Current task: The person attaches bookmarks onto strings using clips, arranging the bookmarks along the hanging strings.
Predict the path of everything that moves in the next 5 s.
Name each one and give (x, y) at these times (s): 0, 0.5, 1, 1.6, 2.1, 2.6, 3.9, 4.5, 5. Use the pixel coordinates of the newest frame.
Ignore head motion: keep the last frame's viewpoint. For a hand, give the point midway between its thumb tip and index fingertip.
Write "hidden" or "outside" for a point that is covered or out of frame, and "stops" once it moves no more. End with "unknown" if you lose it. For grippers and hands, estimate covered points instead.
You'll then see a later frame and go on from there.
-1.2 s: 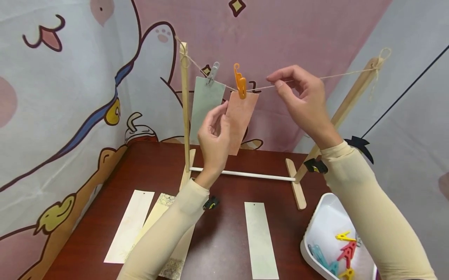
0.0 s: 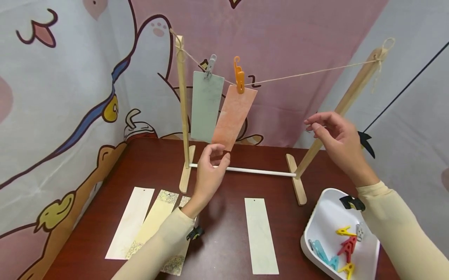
yellow clip: (345, 232) (345, 232) (345, 232) (345, 232) (345, 232) (345, 232) (345, 232) (341, 228) (341, 224)
left hand: (232, 152) (237, 164) (242, 176) (250, 190) (252, 195) (255, 201) (256, 208) (254, 203) (253, 201)
right hand: (317, 123) (329, 139) (338, 154) (342, 165) (339, 180) (336, 192) (331, 221) (337, 229) (343, 228)

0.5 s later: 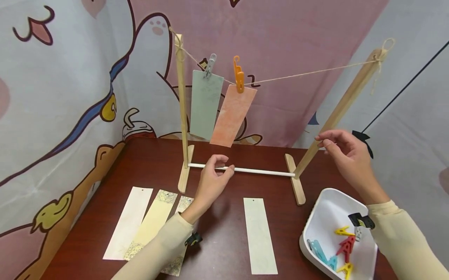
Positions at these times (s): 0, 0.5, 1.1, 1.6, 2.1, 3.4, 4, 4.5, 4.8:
yellow clip: (344, 231) (344, 231) (344, 231) (344, 231) (344, 231) (344, 231) (340, 228) (339, 224) (334, 216)
left hand: (236, 164) (241, 176) (249, 190) (251, 195) (254, 201) (254, 208) (253, 203) (252, 201) (251, 198)
right hand: (328, 139) (337, 154) (341, 165) (338, 181) (335, 193) (330, 221) (335, 229) (341, 228) (336, 219)

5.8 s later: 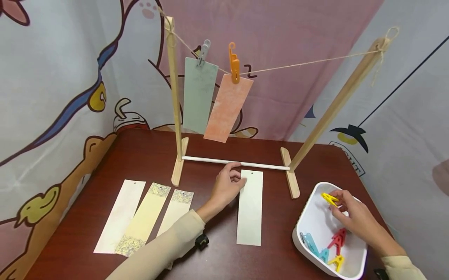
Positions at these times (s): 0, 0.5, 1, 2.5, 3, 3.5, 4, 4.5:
pale green bookmark: (250, 207) (250, 197) (253, 195) (255, 175) (258, 164) (259, 152) (258, 145) (257, 134)
yellow clip: (330, 199) (330, 199) (331, 193) (344, 179) (342, 171) (338, 157) (333, 143) (328, 120)
left hand: (249, 173) (251, 170) (253, 169) (259, 153) (258, 141) (259, 130) (257, 120) (255, 110)
right hand: (336, 204) (336, 202) (342, 194) (355, 175) (352, 168) (349, 156) (344, 140) (340, 118)

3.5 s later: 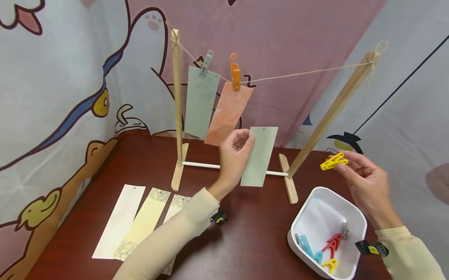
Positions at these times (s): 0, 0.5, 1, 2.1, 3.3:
pale green bookmark: (259, 156) (257, 150) (256, 139) (264, 132) (263, 123)
yellow clip: (334, 162) (329, 148) (323, 126) (304, 82) (282, 68)
left hand: (259, 135) (256, 126) (255, 116) (261, 107) (259, 99)
right hand: (345, 161) (339, 146) (335, 124) (315, 77) (292, 61)

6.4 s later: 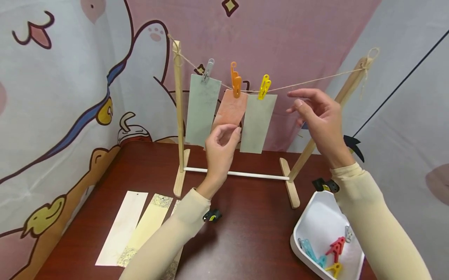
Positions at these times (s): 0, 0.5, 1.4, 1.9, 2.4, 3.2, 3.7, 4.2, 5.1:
cream bookmark with patterned ends: (174, 264) (174, 264) (174, 264) (174, 264) (174, 264) (174, 264) (174, 264) (201, 226) (198, 224)
left hand: (244, 128) (230, 147) (212, 176) (203, 188) (195, 197) (191, 209) (189, 210) (187, 209) (183, 205)
right hand: (299, 98) (320, 111) (326, 142) (325, 159) (323, 173) (328, 189) (328, 203) (321, 223) (314, 244)

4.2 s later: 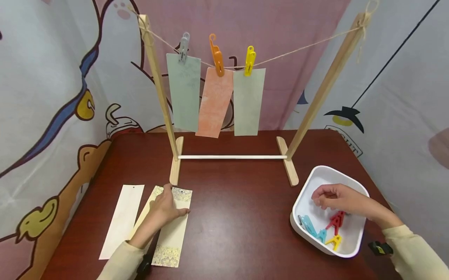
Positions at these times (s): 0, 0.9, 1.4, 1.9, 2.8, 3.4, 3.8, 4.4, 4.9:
cream bookmark with patterned ends: (173, 229) (172, 226) (172, 222) (182, 210) (223, 182) (233, 173) (241, 166) (257, 153) (265, 142)
light blue clip: (308, 225) (308, 225) (309, 226) (313, 209) (314, 181) (316, 162) (316, 149) (313, 124) (316, 107)
left hand: (183, 199) (179, 195) (181, 195) (190, 188) (230, 166) (238, 160) (246, 153) (261, 139) (268, 127)
right hand: (320, 202) (313, 223) (308, 225) (312, 208) (319, 180) (323, 162) (324, 148) (323, 122) (327, 101)

